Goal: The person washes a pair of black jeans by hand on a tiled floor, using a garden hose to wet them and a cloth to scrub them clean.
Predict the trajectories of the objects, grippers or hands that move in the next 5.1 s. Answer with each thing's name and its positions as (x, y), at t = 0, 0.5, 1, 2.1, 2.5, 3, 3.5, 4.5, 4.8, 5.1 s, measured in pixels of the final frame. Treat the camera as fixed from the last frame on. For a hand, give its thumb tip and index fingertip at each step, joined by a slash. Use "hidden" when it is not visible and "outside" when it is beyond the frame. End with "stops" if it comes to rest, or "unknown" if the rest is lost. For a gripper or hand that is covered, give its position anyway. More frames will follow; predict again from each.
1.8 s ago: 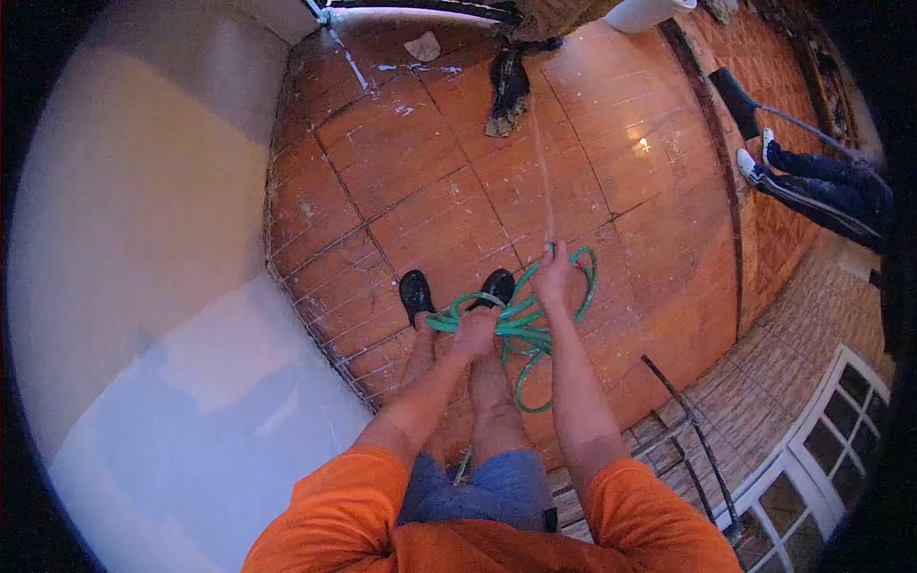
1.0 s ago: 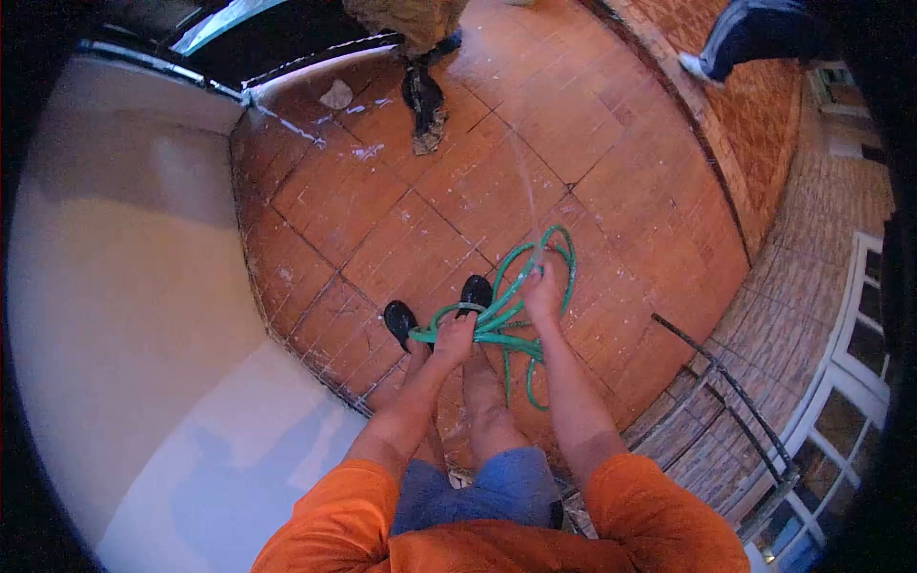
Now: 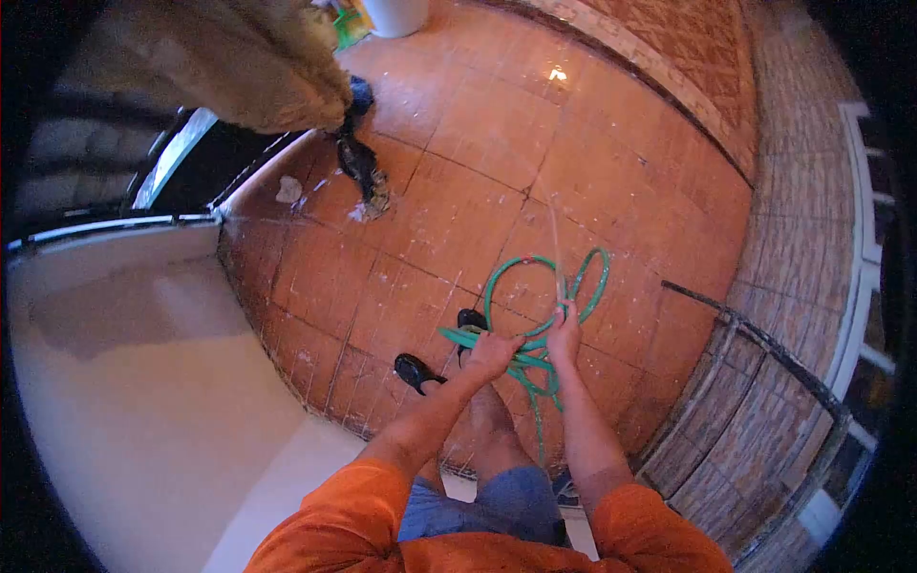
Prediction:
green garden hose: (530, 332) (556, 316) (509, 278) (532, 294) (532, 271) (525, 299) (508, 290) (468, 278) stops
stained black jeans: (357, 152) (357, 152) (357, 152) (426, 187) (435, 270) (421, 353) (404, 348) (399, 335) (398, 329) (410, 350)
left hand: (508, 352)/(516, 343) (535, 322)/(547, 310) (491, 262)/(494, 264) (454, 283)/(458, 272) (479, 383)/(490, 375) (412, 439)/(415, 429) (382, 446)/(383, 437) (357, 353)/(341, 360) (357, 354)/(341, 361) (370, 356)/(354, 361)
right hand: (559, 308)/(562, 303) (568, 310)/(572, 299) (511, 266)/(521, 265) (554, 283)/(564, 279) (456, 291)/(468, 290) (543, 300)/(557, 295) (449, 308)/(447, 290) (377, 290)/(375, 269) (370, 285)/(368, 264) (408, 330)/(402, 310)

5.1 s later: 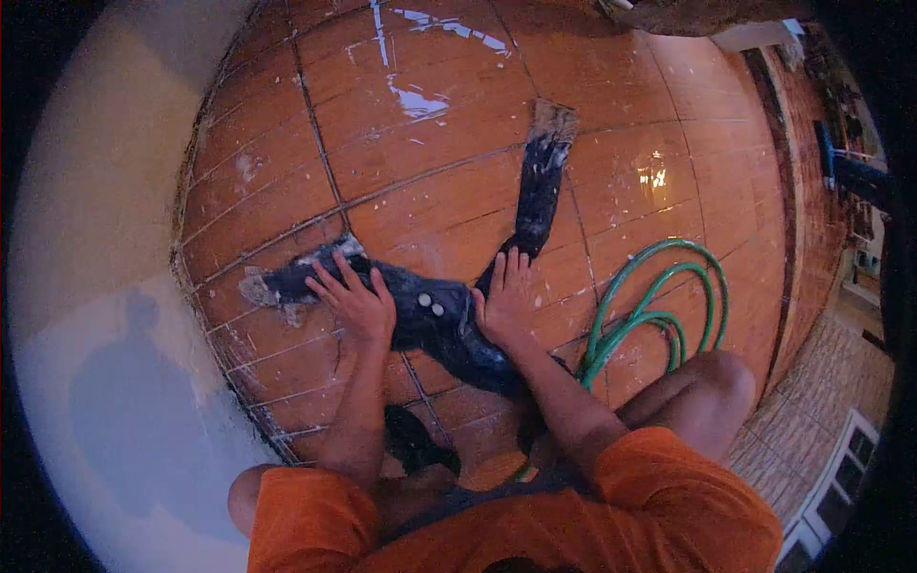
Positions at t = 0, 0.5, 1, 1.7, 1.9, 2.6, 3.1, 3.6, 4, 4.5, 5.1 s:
stained black jeans: (456, 324) (456, 272) (469, 189) (421, 218) (418, 219) (512, 224) (585, 235) (581, 242) (583, 256) (553, 227) (601, 229)
left hand: (371, 271)/(334, 255) (377, 222)/(341, 202) (390, 205)/(351, 193) (369, 159)/(374, 124) (366, 153)/(364, 120) (490, 151)/(474, 115) (572, 198)/(567, 160) (558, 220)/(558, 183) (563, 219)/(562, 183) (532, 177)/(534, 132) (574, 206)/(587, 169)
right hand: (475, 286)/(504, 250) (487, 239)/(519, 204) (473, 85)/(500, 59) (409, 155)/(398, 123) (412, 153)/(403, 118) (527, 172)/(556, 148) (606, 181)/(634, 173) (596, 171)/(620, 159) (593, 173)/(614, 154) (532, 146)/(553, 115) (609, 151)/(635, 141)

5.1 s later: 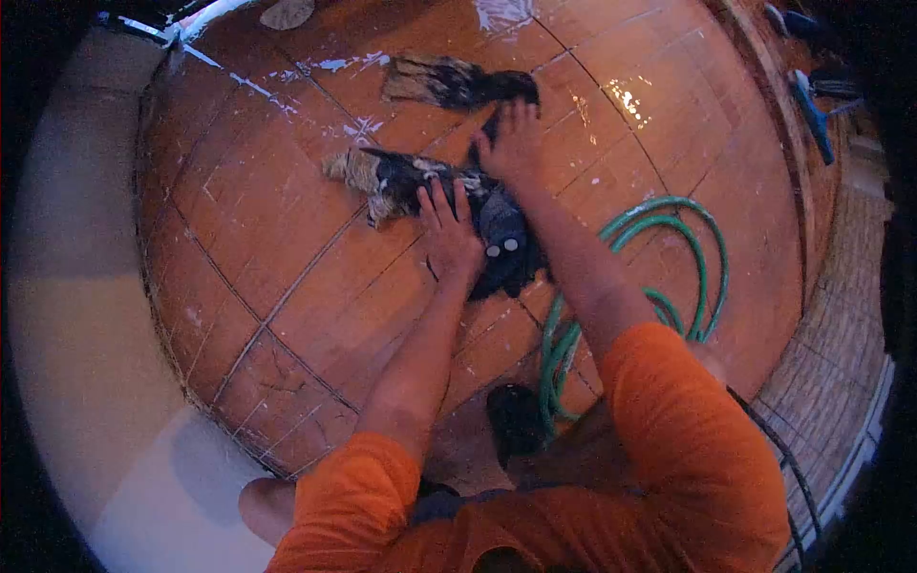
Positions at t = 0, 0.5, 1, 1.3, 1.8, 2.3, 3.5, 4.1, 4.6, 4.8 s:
stained black jeans: (502, 236) (498, 246) (496, 220) (490, 232) (414, 229) (475, 212) (482, 191) (504, 252) (560, 266) (566, 247)
left hand: (464, 223)/(453, 181) (470, 235)/(448, 195) (451, 262)/(409, 230) (454, 255)/(412, 221) (406, 253)/(367, 219) (405, 238)/(369, 212) (414, 198)/(376, 171) (418, 206)/(385, 182) (496, 232)/(478, 197) (493, 232)/(476, 197)
right hand: (477, 140)/(508, 108) (446, 143)/(464, 105) (472, 94)/(494, 61) (449, 121)/(471, 82) (322, 168)/(318, 124) (466, 100)/(485, 63) (449, 112)/(477, 68) (565, 205)/(603, 182) (595, 214)/(637, 199) (606, 165)/(646, 155)

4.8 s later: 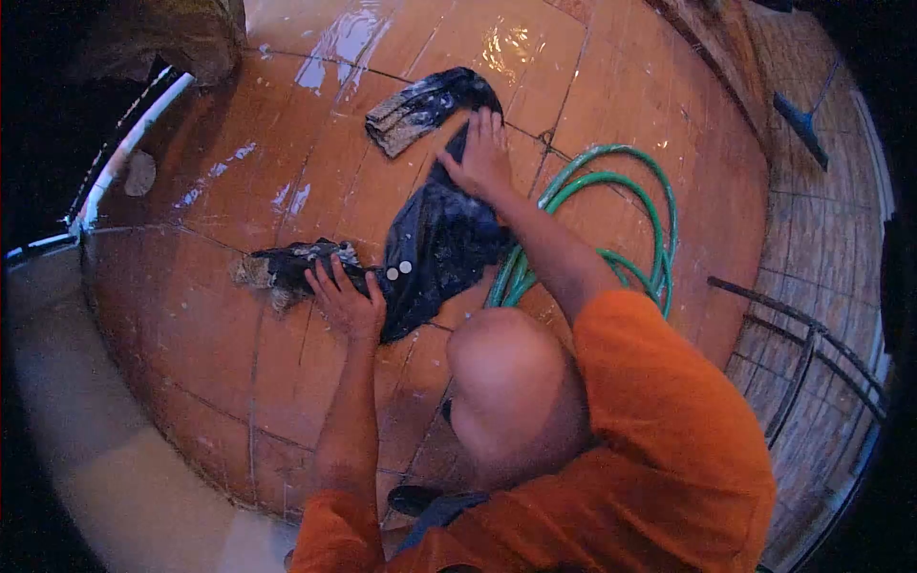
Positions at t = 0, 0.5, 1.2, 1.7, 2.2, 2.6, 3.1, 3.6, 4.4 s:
stained black jeans: (437, 251) (445, 274) (510, 246) (515, 249) (544, 194) (507, 247) (502, 231) (492, 248) (534, 259)
left hand: (366, 273)/(331, 255) (370, 275)/(336, 256) (457, 220)/(448, 182) (453, 221)/(445, 184) (539, 171)/(543, 121) (523, 214)/(532, 152) (529, 192)/(535, 131) unknown
right hand: (442, 150)/(480, 113) (475, 213)/(512, 175) (540, 191)/(578, 170) (543, 201)/(581, 191) (569, 150)/(605, 142) (536, 214)/(581, 196) (539, 190)/(581, 177) (533, 212)/(570, 196) (577, 246)/(605, 251)

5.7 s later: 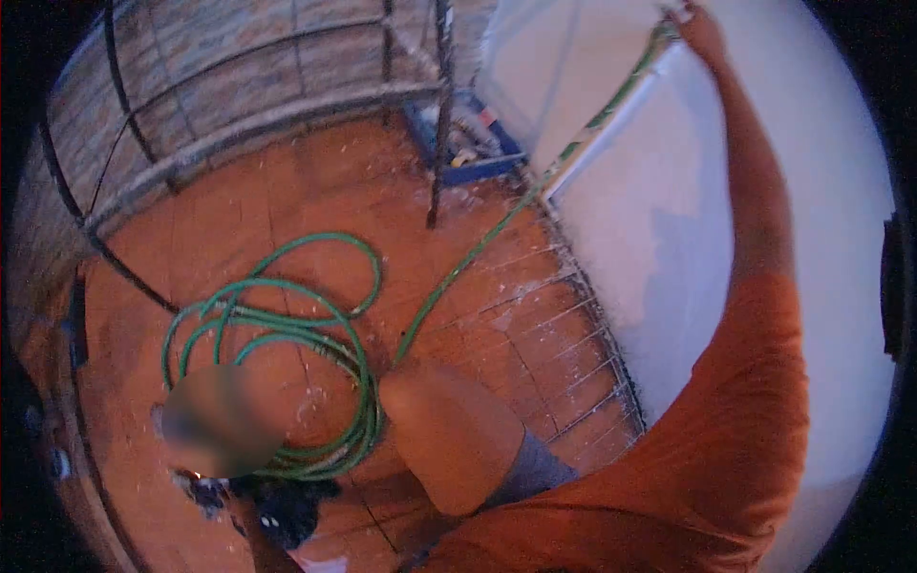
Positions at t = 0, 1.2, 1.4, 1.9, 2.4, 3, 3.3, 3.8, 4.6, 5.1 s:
stained black jeans: (275, 504) (274, 508) (275, 505) (236, 490) (217, 517) (214, 510) (231, 530) (253, 549) (268, 563) (280, 564)
left hand: (248, 494)/(232, 476) (253, 481)/(230, 487) (257, 481)/(232, 486) (226, 462)/(202, 450) (220, 509)/(200, 487) (218, 505)/(199, 485) (233, 516)/(210, 499) (253, 535)/(229, 530) (268, 557)/(250, 562) unknown
right hand: (661, 11)/(683, 2) (608, 61)/(604, 55) (510, 116)/(499, 107) (204, 455)/(202, 454) (223, 437)/(213, 420) (194, 427)/(181, 407) (248, 501)/(229, 483) (234, 481)/(223, 467) (238, 480)/(241, 474) (209, 460)/(215, 455)

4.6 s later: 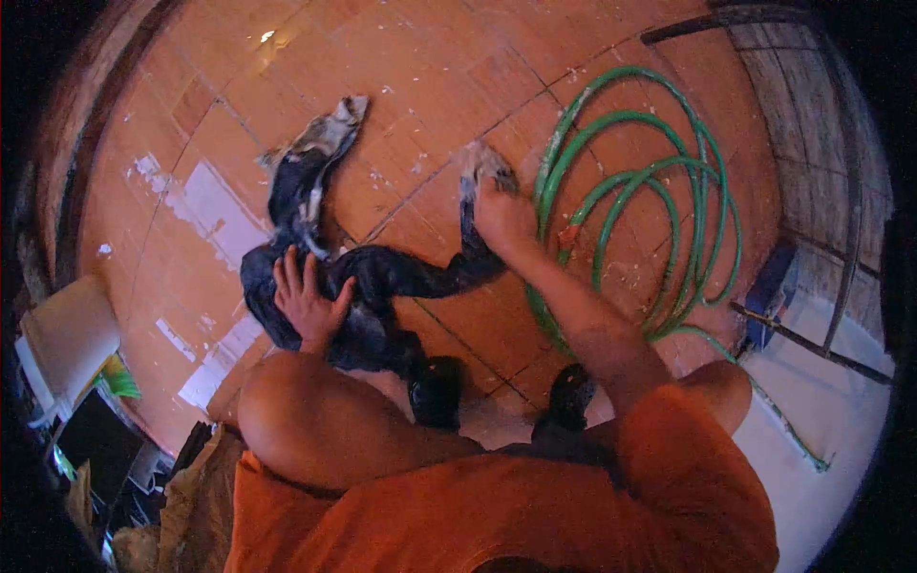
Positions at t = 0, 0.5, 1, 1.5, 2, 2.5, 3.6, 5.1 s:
stained black jeans: (352, 289) (344, 289) (332, 299) (334, 297) (330, 296) (319, 283) (314, 262) (305, 191)
right hand: (486, 195)/(489, 192) (486, 131)/(493, 136) (452, 169)/(458, 175) (407, 196)/(418, 196) (382, 222)/(397, 223) (373, 189)/(390, 190) (422, 187)/(433, 183) (382, 15)/(386, 7)

